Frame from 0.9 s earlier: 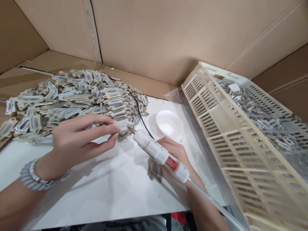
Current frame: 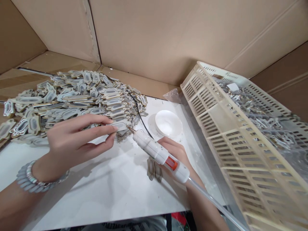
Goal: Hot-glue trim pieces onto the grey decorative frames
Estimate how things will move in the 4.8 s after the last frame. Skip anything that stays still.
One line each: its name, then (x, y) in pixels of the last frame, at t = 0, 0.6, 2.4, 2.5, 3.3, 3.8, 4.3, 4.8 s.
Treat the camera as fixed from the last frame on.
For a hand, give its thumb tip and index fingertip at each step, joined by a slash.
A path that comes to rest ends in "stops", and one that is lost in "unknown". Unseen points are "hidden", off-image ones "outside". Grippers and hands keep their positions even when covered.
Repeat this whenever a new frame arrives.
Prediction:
white hot glue gun: (160, 155) (162, 148) hidden (168, 159) (157, 158) stops
grey decorative frame: (117, 126) (119, 126) (106, 123) (106, 124) (108, 132) stops
left hand: (114, 133)/(113, 132) (113, 132)/(114, 132) (116, 131)/(104, 100) (115, 129)/(105, 107) (115, 136)/(103, 131) (115, 134)/(103, 130) (117, 135)/(114, 132) (115, 133)/(111, 136)

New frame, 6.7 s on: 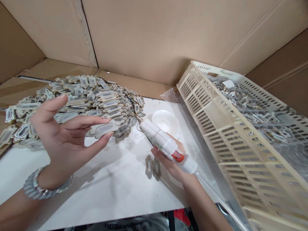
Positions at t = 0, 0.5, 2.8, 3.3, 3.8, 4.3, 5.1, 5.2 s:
white hot glue gun: (167, 144) (167, 144) (189, 129) (195, 126) (192, 127) (170, 148) (159, 154) (158, 154)
grey decorative frame: (103, 129) (99, 124) hidden hidden hidden hidden hidden hidden
grey decorative frame: (149, 167) (149, 167) (149, 167) (150, 167) (147, 166) (105, 130) (99, 129) (99, 129)
left hand: (111, 134)/(71, 107) (108, 127)/(73, 99) unknown
right hand: (152, 148)/(158, 151) (152, 148)/(158, 151) (168, 137)/(171, 143) (174, 134)/(174, 140) (172, 134)/(172, 141) (152, 150)/(159, 154) (149, 154)/(151, 158) (149, 154)/(150, 158)

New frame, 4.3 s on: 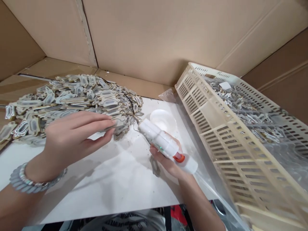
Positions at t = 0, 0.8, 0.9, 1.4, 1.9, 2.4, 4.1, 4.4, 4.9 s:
white hot glue gun: (167, 145) (155, 151) (155, 151) (155, 151) (156, 150) (168, 136) hidden (164, 140) (169, 139)
grey decorative frame: (103, 127) (99, 125) (99, 125) (98, 125) (97, 124) (127, 145) hidden (139, 151) (141, 152)
left hand: (111, 129)/(114, 127) (111, 131)/(110, 129) (112, 131)/(110, 129) (112, 132)/(111, 129) (110, 132)/(109, 129) (126, 146)/(131, 146) (130, 141)/(131, 144) (106, 119)/(106, 127) (128, 139)/(124, 140)
right hand: (149, 147)/(155, 151) (146, 151)/(148, 155) (146, 152)/(147, 155) (146, 151)/(148, 157) (147, 150)/(149, 155) (144, 150)/(149, 141) unknown

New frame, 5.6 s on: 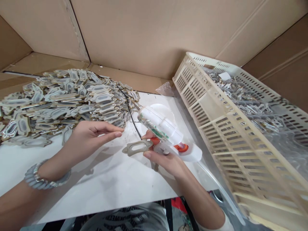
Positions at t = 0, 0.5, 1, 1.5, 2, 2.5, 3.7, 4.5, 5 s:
white hot glue gun: (167, 132) (167, 132) (168, 133) (167, 133) (166, 132) (165, 132) (165, 133) (163, 134) (155, 141)
grey decorative frame: (137, 148) (137, 147) (138, 147) (137, 147) (137, 148) (137, 148) (137, 149) (134, 156) (90, 116)
left hand: (121, 133)/(118, 134) (107, 124)/(123, 135) (120, 139)/(122, 120) (103, 114)/(110, 115) (112, 137)/(104, 121) (112, 134)/(104, 117) (28, 80)/(98, 93) (128, 154)/(141, 144) (107, 126)/(95, 104)
right hand: (139, 152)/(139, 142) (140, 152)/(139, 140) (139, 151)/(139, 141) (139, 151)/(138, 142) (138, 151)/(139, 141) (138, 151)/(139, 141) (139, 153)/(140, 141) (141, 154)/(141, 151) unknown

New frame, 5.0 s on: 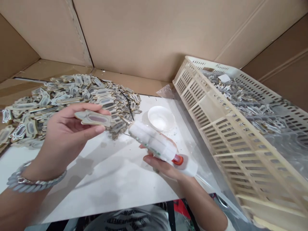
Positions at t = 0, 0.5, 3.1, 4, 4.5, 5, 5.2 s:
white hot glue gun: (156, 142) (149, 149) (170, 136) (171, 124) (167, 130) stops
grey decorative frame: (95, 118) (94, 121) (139, 150) (112, 145) stops
left hand: (111, 128)/(100, 107) (110, 128)/(101, 112) (124, 191)/(117, 155) unknown

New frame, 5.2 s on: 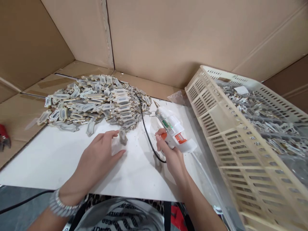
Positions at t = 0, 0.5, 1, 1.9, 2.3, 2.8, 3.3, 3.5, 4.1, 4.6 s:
white hot glue gun: (173, 130) (173, 129) (173, 128) (189, 123) (195, 122) (190, 123) (156, 148) (154, 149) (153, 149) (152, 148)
grey decorative frame: (123, 137) (122, 136) (104, 98) (109, 96) stops
grey decorative frame: (158, 164) (158, 164) (158, 164) (158, 164) (158, 162) (139, 135) (116, 115) (116, 115) (113, 116) (112, 117)
left hand: (120, 148)/(116, 135) (122, 142)/(119, 132) (105, 104)/(99, 90) (139, 159)/(148, 155) (152, 158)/(163, 157) (142, 137)/(146, 135) (121, 120)/(123, 120) (121, 121)/(123, 121) stops
right hand: (156, 135)/(158, 139) (156, 135)/(157, 138) (157, 135)/(157, 137) (169, 128)/(168, 131) (174, 126)/(172, 129) (170, 128)/(169, 129) (152, 145)/(147, 145) (152, 144)/(146, 146) stops

